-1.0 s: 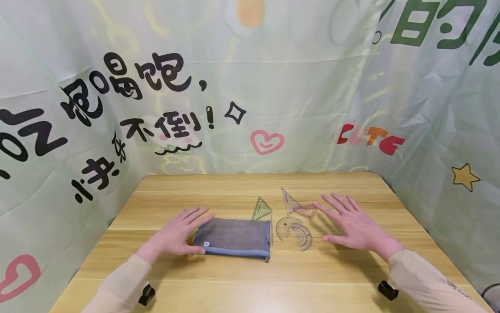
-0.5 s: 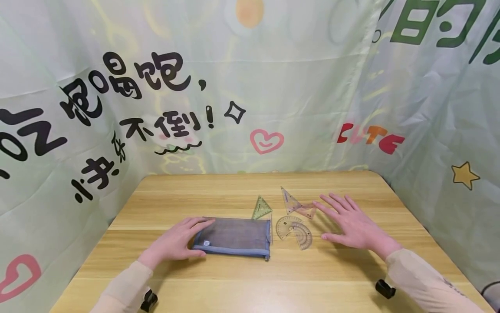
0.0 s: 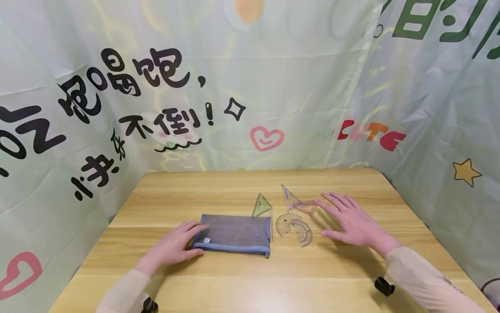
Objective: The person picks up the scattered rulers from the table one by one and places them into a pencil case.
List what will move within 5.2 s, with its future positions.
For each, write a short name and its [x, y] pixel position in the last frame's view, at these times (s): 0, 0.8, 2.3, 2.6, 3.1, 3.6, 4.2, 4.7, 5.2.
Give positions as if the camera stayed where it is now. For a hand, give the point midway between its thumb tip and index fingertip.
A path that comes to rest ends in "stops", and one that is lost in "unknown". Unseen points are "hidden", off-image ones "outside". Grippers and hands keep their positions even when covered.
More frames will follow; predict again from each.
blue mesh pencil case: [234, 234] [235, 235] [216, 232] [216, 232] [211, 232] [205, 228] stops
left hand: [209, 240] [211, 248] [196, 255] [196, 254] [192, 254] [188, 251] [188, 249] [188, 246] [188, 244]
right hand: [323, 218] [319, 215] [308, 216] [307, 217] [306, 220] [305, 222] [303, 227] [303, 231] [303, 232]

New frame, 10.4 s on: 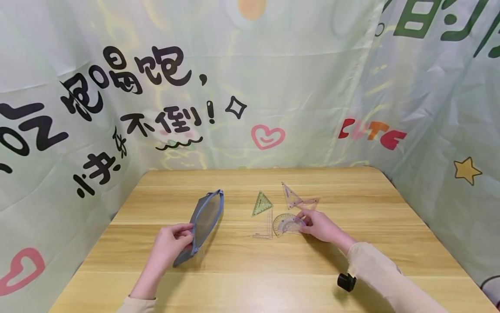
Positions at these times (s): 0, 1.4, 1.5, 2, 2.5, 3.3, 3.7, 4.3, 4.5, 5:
blue mesh pencil case: [204, 224] [205, 223] [205, 223] [206, 222] [207, 222] [214, 224] [218, 225] stops
clear protractor: [294, 225] [278, 214] [276, 212] [262, 204] [247, 198] [235, 202] [232, 206] [228, 207] stops
left hand: [195, 234] [197, 231] [197, 231] [199, 231] [200, 231] [210, 231] stops
right hand: [302, 226] [290, 208] [288, 206] [274, 201] [259, 198] [247, 201] [244, 204] [241, 204] stops

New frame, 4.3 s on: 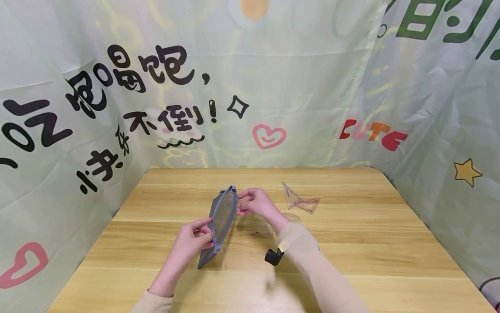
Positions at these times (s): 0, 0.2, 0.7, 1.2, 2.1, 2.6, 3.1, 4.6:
clear protractor: [229, 206] [229, 206] [226, 206] [225, 209] [224, 215] stops
right hand: [242, 203] [241, 203] [239, 203] [237, 204] [242, 201] [247, 199] [256, 198] [279, 195]

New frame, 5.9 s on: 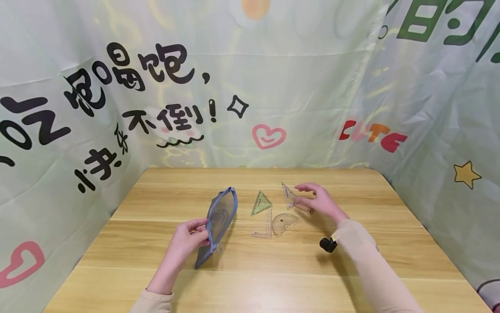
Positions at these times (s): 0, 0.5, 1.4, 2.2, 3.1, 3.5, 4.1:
right hand: [301, 194] [305, 198] [310, 204] [313, 207] stops

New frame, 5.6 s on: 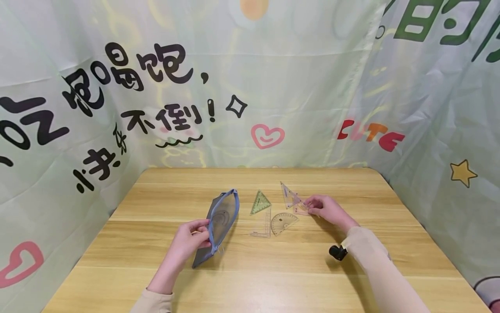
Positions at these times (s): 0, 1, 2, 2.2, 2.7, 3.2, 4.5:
pink triangle ruler: [302, 205] [298, 202] [290, 198] [288, 197] [281, 195] [271, 194] [250, 200]
right hand: [311, 208] [309, 206] [302, 198] [299, 198] [290, 196] [279, 197] [257, 202]

